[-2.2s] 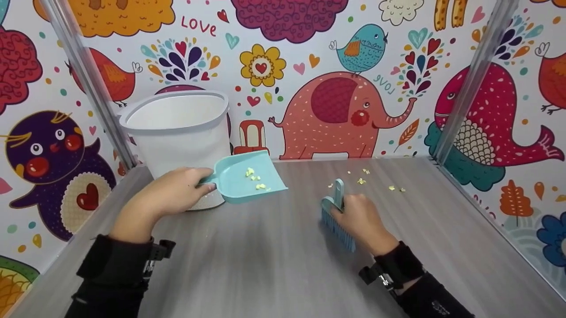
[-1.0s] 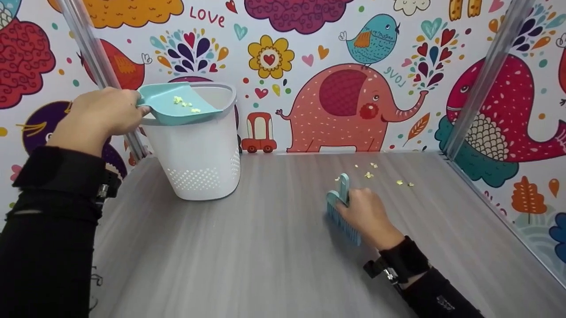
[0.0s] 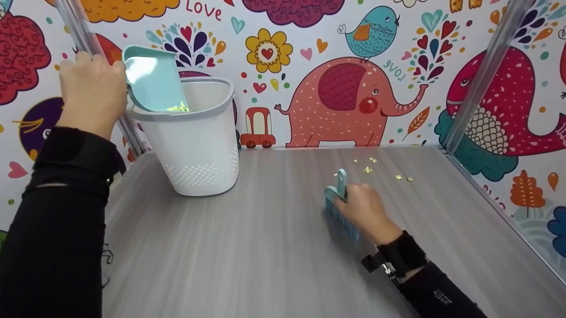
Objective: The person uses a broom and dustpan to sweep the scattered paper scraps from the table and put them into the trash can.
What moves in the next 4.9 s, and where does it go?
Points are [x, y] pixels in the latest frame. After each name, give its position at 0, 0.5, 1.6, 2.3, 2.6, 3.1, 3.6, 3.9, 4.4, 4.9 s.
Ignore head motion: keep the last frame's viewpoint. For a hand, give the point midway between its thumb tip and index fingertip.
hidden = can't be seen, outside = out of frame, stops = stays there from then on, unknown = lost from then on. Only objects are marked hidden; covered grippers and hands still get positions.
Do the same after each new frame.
light blue dustpan: [155, 81] [156, 78] [202, 89] [269, 182] [284, 210] [288, 221] stops
light blue hand brush: [341, 210] [341, 210] [341, 211] [341, 211] [341, 210] [341, 210] [341, 210] [356, 194] [430, 174] [424, 167]
left hand: [113, 87] [113, 79] [175, 113] [242, 198] [256, 221] [261, 228] stops
right hand: [340, 206] [341, 205] [341, 206] [342, 206] [342, 205] [341, 205] [342, 206] [359, 192] [429, 177] [428, 176]

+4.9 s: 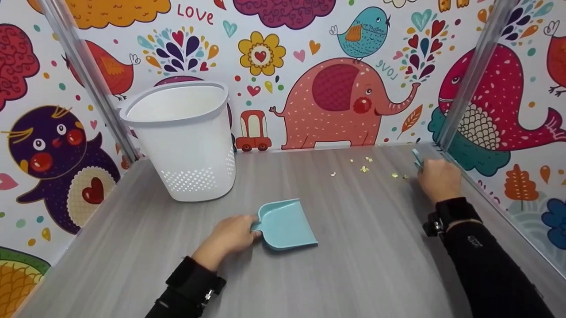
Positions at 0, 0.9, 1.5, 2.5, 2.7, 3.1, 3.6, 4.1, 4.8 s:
light blue hand brush: [419, 164] [372, 170] [352, 180] [371, 162] [368, 162] [358, 171] [349, 185] [341, 197] [391, 155]
yellow paper scraps: [364, 169] [363, 170] [357, 177] [353, 180] [353, 180] [349, 184] [345, 192] [339, 205] [333, 208]
right hand: [424, 173] [376, 180] [357, 189] [376, 167] [372, 167] [364, 177] [355, 194] [348, 206] [394, 162]

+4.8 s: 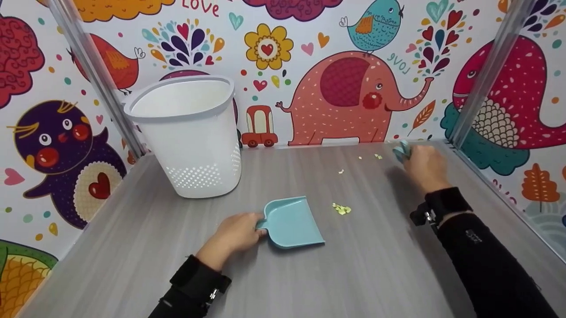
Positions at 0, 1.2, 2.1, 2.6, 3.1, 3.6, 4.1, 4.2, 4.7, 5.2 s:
light blue hand brush: [402, 153] [361, 158] [354, 182] [360, 192] [367, 182] [348, 189] [343, 200] [344, 202] [366, 191] [362, 196]
yellow paper scraps: [341, 208] [341, 208] [341, 208] [341, 208] [341, 208] [340, 206] [339, 211] [337, 215] [331, 219] [331, 219]
right hand: [405, 160] [365, 164] [354, 188] [360, 194] [369, 187] [351, 195] [345, 206] [344, 205] [366, 194] [365, 204]

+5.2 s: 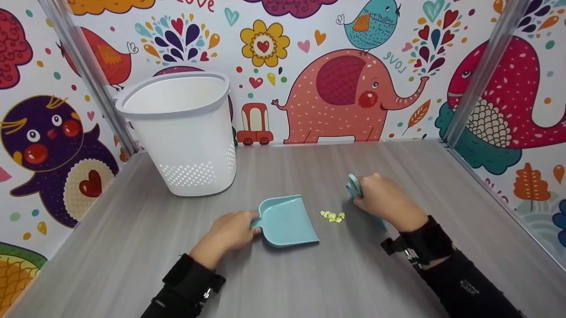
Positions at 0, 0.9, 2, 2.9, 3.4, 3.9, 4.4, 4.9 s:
light blue hand brush: [357, 194] [338, 204] [343, 201] [315, 221] [358, 189] [328, 204] [316, 224] [338, 194]
yellow paper scraps: [333, 216] [333, 216] [333, 216] [299, 228] [302, 225] [302, 225] [296, 230] [296, 230]
right hand: [360, 203] [334, 202] [346, 210] [308, 209] [357, 198] [331, 215] [308, 214] [334, 193]

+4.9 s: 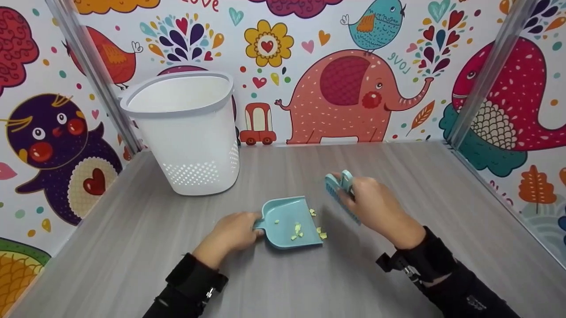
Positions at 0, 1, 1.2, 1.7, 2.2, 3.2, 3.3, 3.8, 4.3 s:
light blue hand brush: [341, 194] [319, 217] [316, 221] [328, 204] [333, 197] [313, 221] [317, 216] [340, 202] [322, 209]
right hand: [337, 194] [320, 223] [308, 217] [321, 194] [331, 200] [305, 210] [308, 206] [336, 203] [323, 217]

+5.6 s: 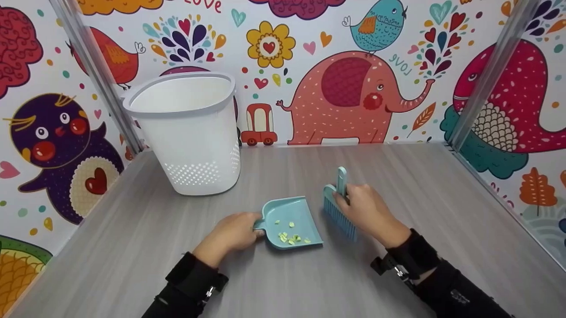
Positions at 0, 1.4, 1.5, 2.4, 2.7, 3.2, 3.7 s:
light blue dustpan: [291, 223] [253, 154] [238, 136] [155, 92] [155, 83] [159, 77] [169, 76]
yellow paper scraps: [290, 237] [253, 168] [239, 149] [158, 102] [167, 105] [165, 104] hidden
left hand: [263, 234] [219, 171] [206, 153] [118, 105] [116, 98] [119, 86] [129, 68]

